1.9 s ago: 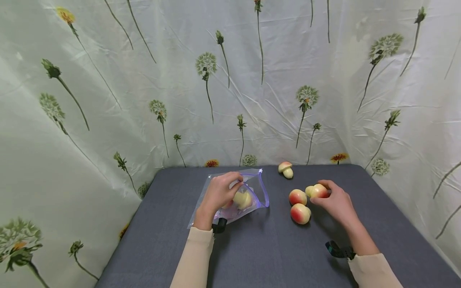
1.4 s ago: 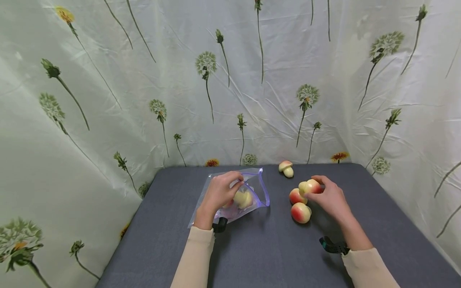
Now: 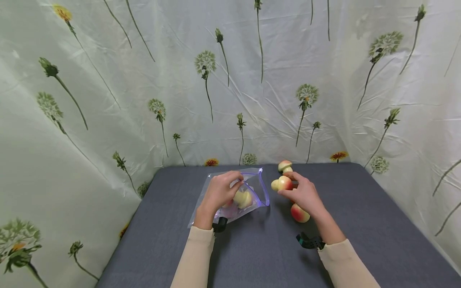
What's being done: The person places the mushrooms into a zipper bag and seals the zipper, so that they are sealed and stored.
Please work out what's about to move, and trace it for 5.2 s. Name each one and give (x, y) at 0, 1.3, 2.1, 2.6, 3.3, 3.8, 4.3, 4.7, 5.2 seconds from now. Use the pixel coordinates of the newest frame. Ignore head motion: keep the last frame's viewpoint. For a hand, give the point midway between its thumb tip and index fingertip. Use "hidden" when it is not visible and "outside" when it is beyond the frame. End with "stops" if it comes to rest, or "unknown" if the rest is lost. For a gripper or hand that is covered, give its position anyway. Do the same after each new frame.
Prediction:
red-capped cream toy mushroom: (282, 185) (264, 187) (259, 188) (259, 188) (255, 190) (246, 199) (240, 206) (233, 210) (233, 210)
right hand: (280, 183) (261, 186) (256, 186) (256, 186) (252, 188) (251, 190) (248, 191) (248, 190) (253, 189)

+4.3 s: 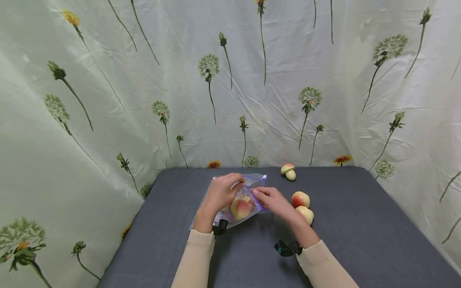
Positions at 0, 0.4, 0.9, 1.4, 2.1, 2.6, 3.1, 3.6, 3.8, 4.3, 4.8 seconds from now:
right hand: (250, 194) (250, 192) (255, 192) (266, 190) (285, 193) (297, 199) (300, 206) (300, 211) (300, 213) (301, 216) (302, 220)

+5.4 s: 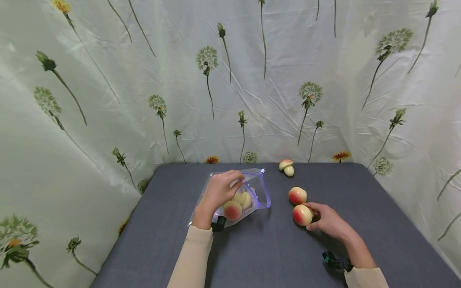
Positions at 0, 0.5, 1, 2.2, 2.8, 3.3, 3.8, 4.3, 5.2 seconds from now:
red-capped cream toy mushroom: (303, 215) (300, 217) (296, 216) (290, 206) (285, 199) (282, 197) (278, 194) (273, 193) (265, 192)
right hand: (303, 219) (301, 219) (297, 218) (290, 207) (286, 201) (282, 198) (278, 196) (274, 195) (265, 193)

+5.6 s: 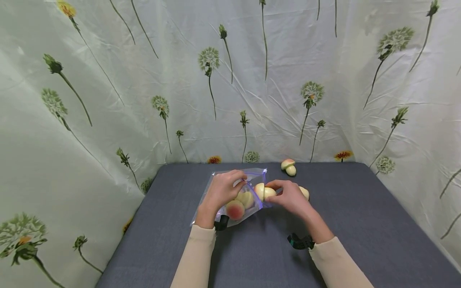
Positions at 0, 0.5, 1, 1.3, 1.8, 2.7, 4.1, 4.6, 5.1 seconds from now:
red-capped cream toy mushroom: (264, 192) (262, 193) (257, 194) (256, 195) (251, 197) (243, 201) stops
right hand: (264, 194) (260, 194) (258, 195) (256, 195) (252, 196) (245, 198) (248, 196) (256, 193) (270, 190)

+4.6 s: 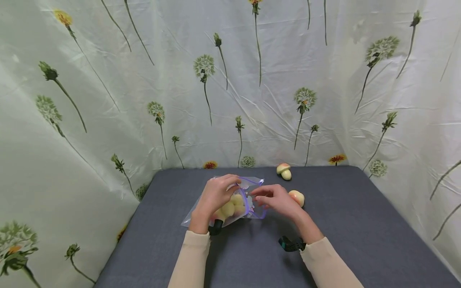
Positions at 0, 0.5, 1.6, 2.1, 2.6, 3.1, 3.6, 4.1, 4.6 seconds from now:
right hand: (252, 197) (266, 193) (289, 191) (298, 192) (298, 195) (295, 199) (294, 202) stops

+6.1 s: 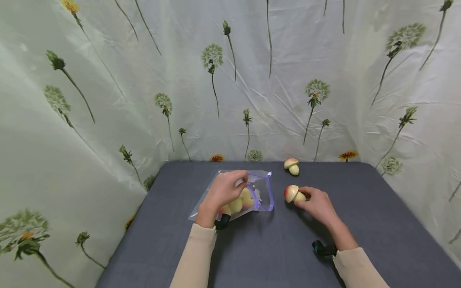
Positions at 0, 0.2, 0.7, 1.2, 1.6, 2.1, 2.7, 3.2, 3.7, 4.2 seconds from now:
red-capped cream toy mushroom: (294, 194) (293, 193) (291, 189) (289, 188) (287, 188) (286, 187) (277, 186) (267, 188) (262, 186) (260, 191)
right hand: (296, 197) (295, 196) (292, 191) (291, 190) (289, 191) (287, 190) (278, 188) (267, 189) (260, 187) (257, 193)

